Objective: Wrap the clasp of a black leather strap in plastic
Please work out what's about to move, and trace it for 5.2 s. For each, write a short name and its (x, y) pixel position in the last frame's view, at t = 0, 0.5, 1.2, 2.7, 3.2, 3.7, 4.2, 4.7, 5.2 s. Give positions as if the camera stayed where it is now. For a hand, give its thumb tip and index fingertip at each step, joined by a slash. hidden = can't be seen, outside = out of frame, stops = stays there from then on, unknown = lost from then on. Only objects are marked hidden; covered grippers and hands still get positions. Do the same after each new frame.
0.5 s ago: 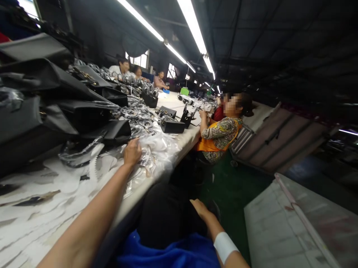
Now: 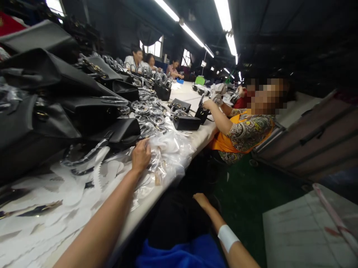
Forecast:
pile of clear plastic sleeves: (165, 154) (166, 160) (167, 171) hidden hidden hidden (151, 165) (151, 168) (149, 172)
left hand: (147, 146)/(149, 139) (149, 145)/(150, 140) (148, 147)/(150, 140) (118, 165)/(125, 151) (101, 167)/(112, 156) outside (142, 228)/(136, 207) (78, 228)/(72, 221) (49, 233)/(32, 226)

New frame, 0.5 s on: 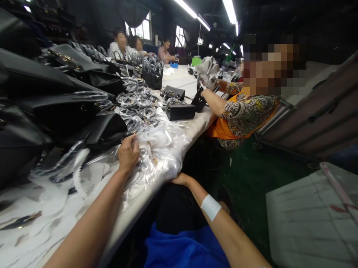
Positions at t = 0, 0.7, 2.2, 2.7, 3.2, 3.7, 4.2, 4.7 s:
pile of clear plastic sleeves: (157, 156) (159, 167) hidden hidden hidden (140, 163) (139, 167) (137, 171)
left hand: (137, 142)/(137, 136) (136, 144)/(138, 137) (104, 167)/(108, 152) (83, 172)/(93, 158) outside (131, 231)/(121, 212) (56, 242)/(50, 234) (25, 249)/(6, 244)

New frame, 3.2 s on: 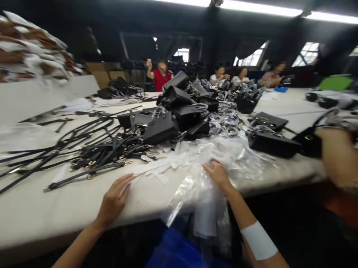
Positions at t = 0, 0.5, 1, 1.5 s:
left hand: (132, 187)/(139, 177) (189, 211)/(191, 191) (164, 178)/(163, 173) (156, 172)/(153, 165)

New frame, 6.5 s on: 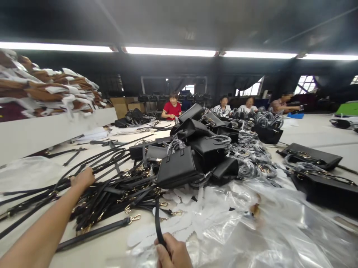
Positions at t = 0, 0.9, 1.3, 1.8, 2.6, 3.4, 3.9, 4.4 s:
long black strap with gold clasp: (87, 170) outside hidden hidden hidden hidden hidden hidden
left hand: (96, 174)/(92, 174) outside/(4, 35) unknown

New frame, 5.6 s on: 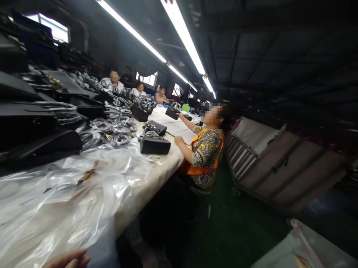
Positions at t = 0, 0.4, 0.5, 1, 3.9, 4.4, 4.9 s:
long black strap with gold clasp: hidden (163, 223) (155, 219) (148, 239) hidden hidden (200, 244)

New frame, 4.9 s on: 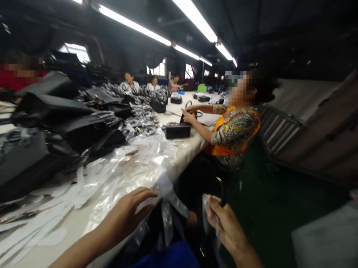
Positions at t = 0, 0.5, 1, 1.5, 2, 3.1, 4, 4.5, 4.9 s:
long black strap with gold clasp: (222, 195) (203, 193) (203, 190) (204, 188) (221, 213) (234, 207) (212, 264) (208, 260) (207, 248)
clear plastic sleeve: (208, 216) (193, 214) (190, 209) (189, 206) (183, 215) (193, 204) (192, 226) (195, 224) (197, 222)
left hand: (152, 205)/(159, 197) (196, 227)/(201, 214) (187, 211)/(189, 219) (195, 232)/(198, 238) (181, 210)/(183, 211) (202, 208)/(200, 208) (190, 216)/(192, 218) unknown
right hand: (209, 198)/(210, 211) (191, 198)/(185, 198) (188, 198)/(185, 196) (188, 191)/(187, 189) (208, 213)/(203, 218) (221, 214)/(213, 213) (215, 267)/(203, 265) (210, 262)/(199, 266) (210, 252)/(199, 261)

